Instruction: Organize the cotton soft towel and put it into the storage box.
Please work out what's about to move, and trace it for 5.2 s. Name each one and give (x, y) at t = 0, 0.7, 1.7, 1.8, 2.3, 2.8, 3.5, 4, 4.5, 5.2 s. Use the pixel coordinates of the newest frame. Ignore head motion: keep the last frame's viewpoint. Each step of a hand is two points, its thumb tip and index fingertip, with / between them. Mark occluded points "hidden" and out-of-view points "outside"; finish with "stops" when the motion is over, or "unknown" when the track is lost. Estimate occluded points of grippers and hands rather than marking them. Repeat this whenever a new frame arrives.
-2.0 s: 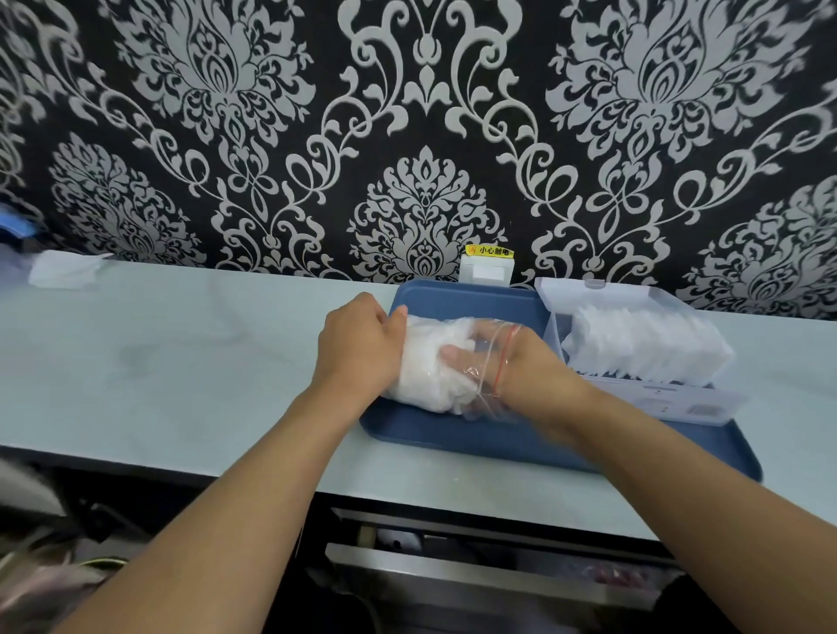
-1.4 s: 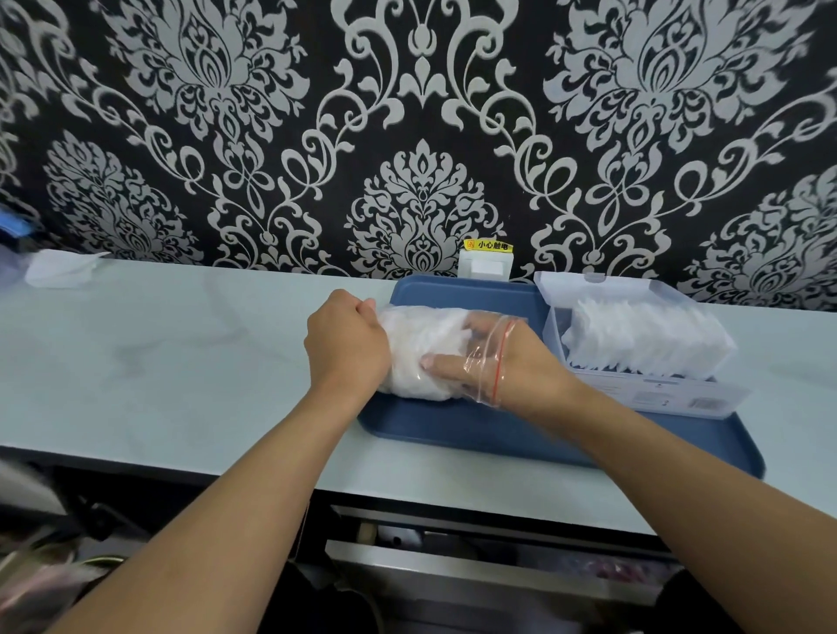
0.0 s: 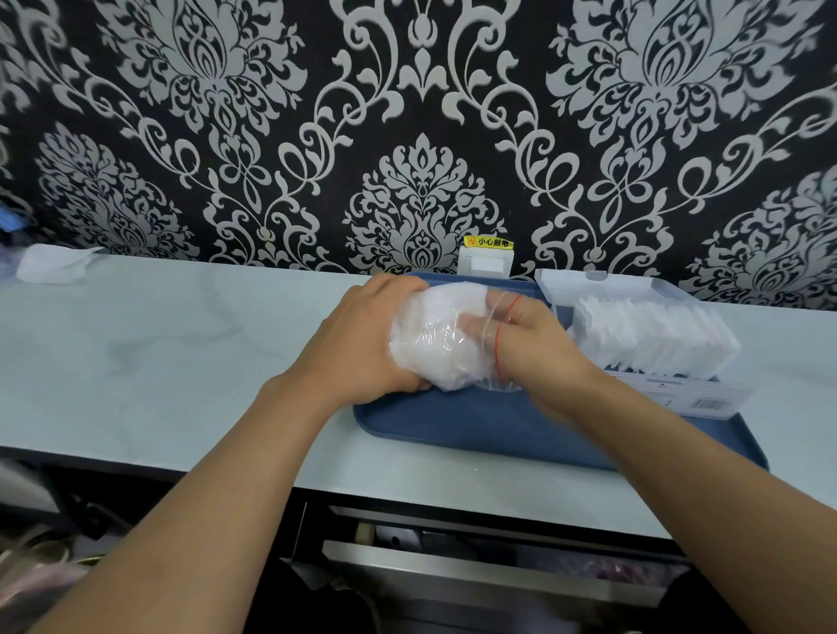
clear zip bag of cotton pads: (442, 337) (440, 323) (448, 319) (446, 315) (469, 304) (433, 296) stops
bunch of white cotton pads: hidden (495, 308) (510, 316) (515, 313) (619, 281) (573, 315) (615, 277) (570, 315) (502, 305) (552, 320)
left hand: (432, 386)/(430, 291) (431, 368)/(423, 282) (435, 347)/(436, 287) (433, 347)/(432, 286) (484, 321)/(448, 217) (523, 225)/(517, 226) (575, 284)/(589, 272) (580, 263)/(596, 286) (496, 279)/(504, 272) (542, 320)/(563, 314)
right hand: (452, 316)/(449, 310) (492, 307)/(481, 306) (484, 330)/(482, 320) (494, 328)/(490, 317) (592, 298)/(590, 271) (582, 315)/(562, 303) (623, 281)/(607, 258) (585, 294)/(592, 313) (526, 309)/(542, 299) (587, 296)/(559, 271)

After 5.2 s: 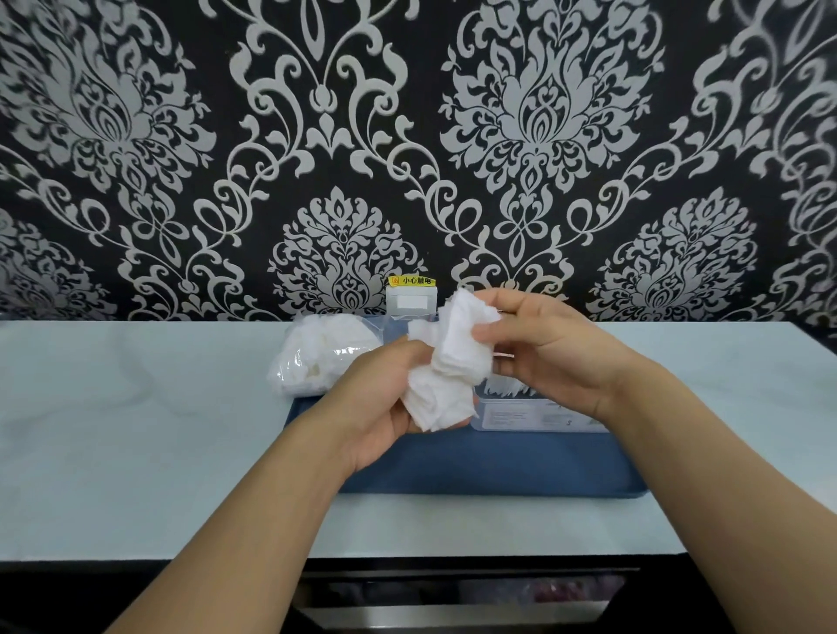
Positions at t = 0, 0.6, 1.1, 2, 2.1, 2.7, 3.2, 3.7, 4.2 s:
bunch of white cotton pads: (451, 359) (456, 386) (465, 351) (502, 332) (527, 309) (454, 342) (464, 386) (461, 390) (480, 327)
left hand: (443, 361)/(464, 352) (444, 375)/(482, 346) (429, 388)/(463, 318) (433, 355)/(445, 312) (414, 345)/(417, 289) (437, 315)/(445, 307) (455, 371)/(460, 361) (452, 360)/(463, 361) (378, 294)/(398, 287)
right hand: (475, 336)/(454, 315) (466, 366)/(445, 319) (511, 325)/(505, 304) (529, 318)/(513, 299) (542, 317)/(517, 288) (479, 343)/(458, 329) (493, 402)/(479, 396) (489, 397)/(482, 388) (500, 325)/(456, 301)

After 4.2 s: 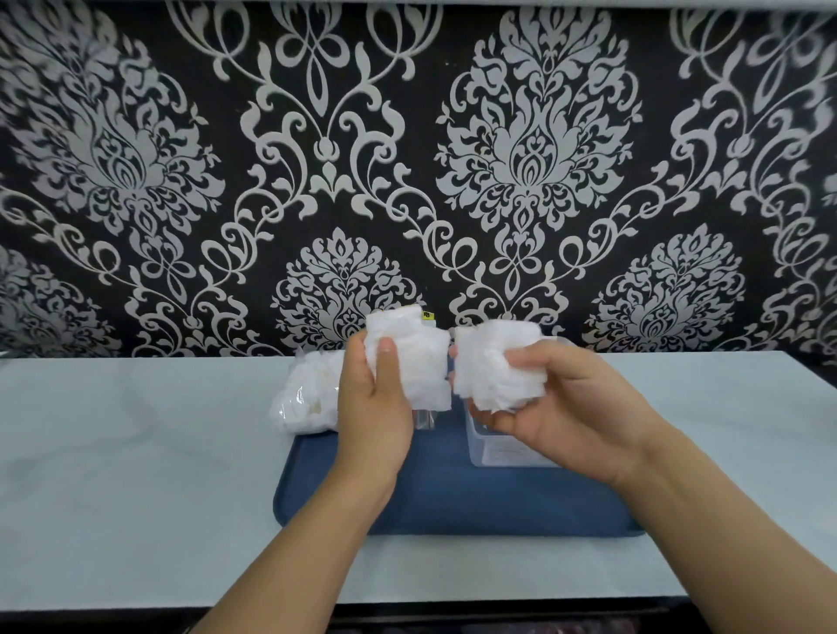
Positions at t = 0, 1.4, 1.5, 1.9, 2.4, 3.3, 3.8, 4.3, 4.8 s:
bunch of white cotton pads: (477, 366) (482, 365) (488, 355) (458, 366) (436, 371) (545, 303) (501, 345) (494, 379) (500, 341)
left hand: (379, 334)/(398, 326) (450, 376)/(441, 340) (445, 374)/(437, 340) (455, 385)/(451, 347) (421, 345)/(429, 336) (413, 348)/(428, 342) (429, 348)/(456, 356) (426, 352)/(453, 353) (455, 389)/(441, 340)
right hand: (496, 366)/(453, 341) (513, 373)/(482, 363) (523, 354)/(502, 338) (475, 379)/(471, 343) (439, 400)/(443, 341) (556, 311)/(532, 293) (526, 319)/(497, 307) (518, 395)/(487, 356) (529, 338)/(491, 316)

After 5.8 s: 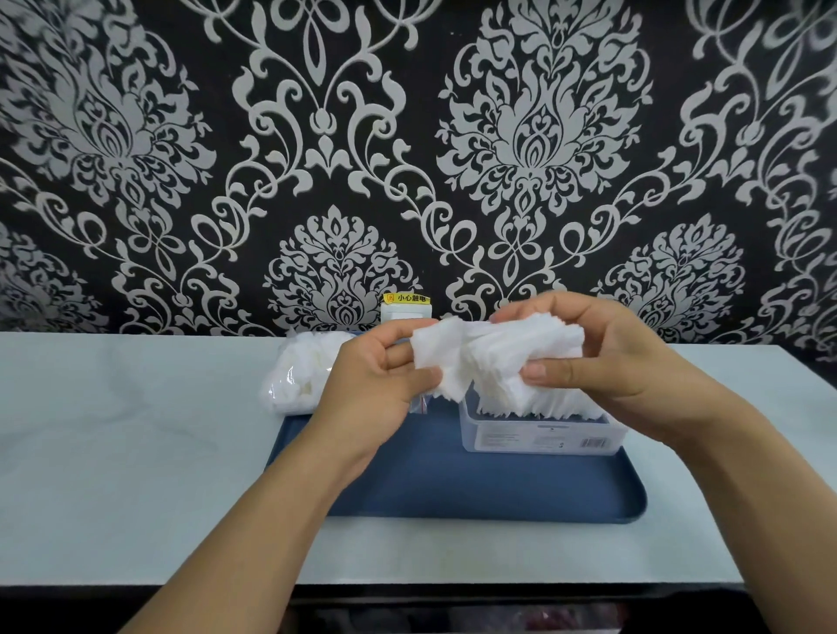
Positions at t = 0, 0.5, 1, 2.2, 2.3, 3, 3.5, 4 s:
bunch of white cotton pads: (501, 361) (479, 378) (474, 363) (475, 394) (476, 393) (480, 377) (470, 301) (481, 323)
left hand: (437, 379)/(443, 330) (449, 367)/(459, 335) (433, 330)/(454, 331) (414, 360)/(449, 363) (426, 364)/(455, 354) (453, 336)/(472, 350) (503, 300)/(500, 286) (511, 348)/(490, 302)
right hand: (525, 382)/(512, 335) (483, 415)/(475, 375) (482, 417)/(480, 357) (473, 436)/(464, 371) (478, 431)/(460, 368) (484, 393)/(474, 364) (493, 230)/(478, 250) (446, 351)/(474, 236)

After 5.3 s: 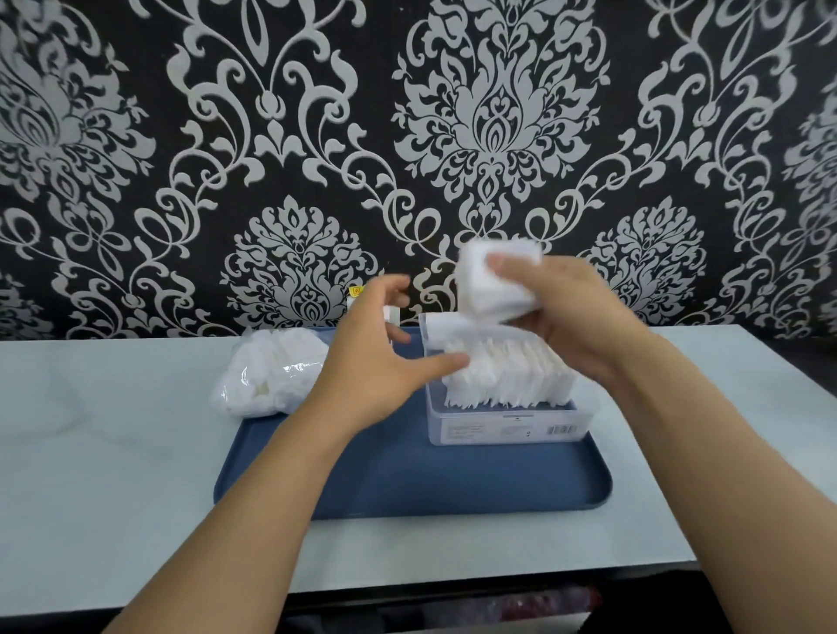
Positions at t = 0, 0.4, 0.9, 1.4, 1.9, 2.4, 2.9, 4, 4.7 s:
clear zip bag of cotton pads: (277, 371) (277, 371) (277, 371) (277, 371) (277, 371) (277, 371) (277, 371) (305, 402) (282, 392)
bunch of white cotton pads: (497, 280) (434, 334) (463, 396) (460, 371) (460, 371) (459, 370) hidden hidden hidden
clear plastic storage box: (507, 395) (501, 405) (512, 401) (504, 396) (504, 396) (500, 394) (493, 382) (496, 389) (496, 389)
left hand: (468, 362)/(418, 281) (438, 404)/(425, 353) (449, 416)/(449, 383) (457, 402)/(440, 377) (455, 401)/(437, 369) (448, 407)/(446, 350) (442, 399)/(459, 329) (295, 355)/(278, 370) (270, 326)/(283, 372)
right hand: (485, 265)/(478, 279) (419, 318)/(416, 338) (452, 363)/(477, 355) (453, 394)/(485, 390) (458, 403)/(485, 391) (457, 401)/(495, 397) (459, 402)/(453, 415) (325, 375)/(361, 383) (325, 347)/(334, 375)

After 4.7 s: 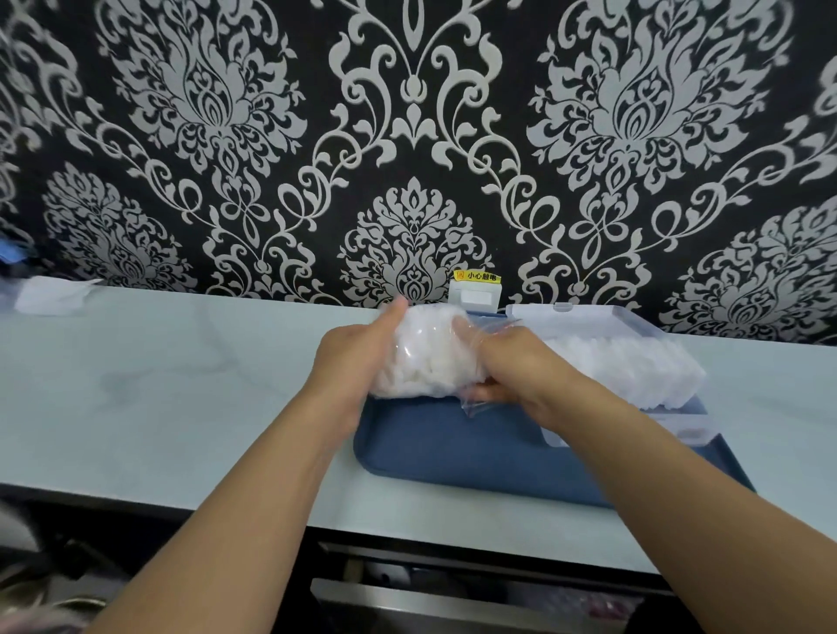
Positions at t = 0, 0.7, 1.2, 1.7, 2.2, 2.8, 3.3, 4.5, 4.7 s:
clear zip bag of cotton pads: (429, 356) (431, 349) (432, 345) (434, 352) (443, 358) (439, 361) (449, 343) stops
small stack of white cotton pads: hidden hidden hidden hidden hidden (473, 350) (512, 336) (590, 314) (569, 327)
left hand: (408, 296)/(405, 342) (374, 343)/(383, 352) (399, 301)/(415, 329) (447, 339)/(431, 336) (441, 370)/(446, 310) (421, 378)/(427, 327) (434, 343)/(438, 328) (584, 271)/(589, 268) (562, 292)/(572, 282)
right hand: (449, 323)/(451, 351) (432, 359)/(481, 320) (434, 340)/(467, 291) (441, 336)/(466, 353) (445, 326)/(450, 343) (459, 345)/(469, 356) (503, 335)/(500, 329) (572, 349)/(572, 260) (557, 375)/(567, 263)

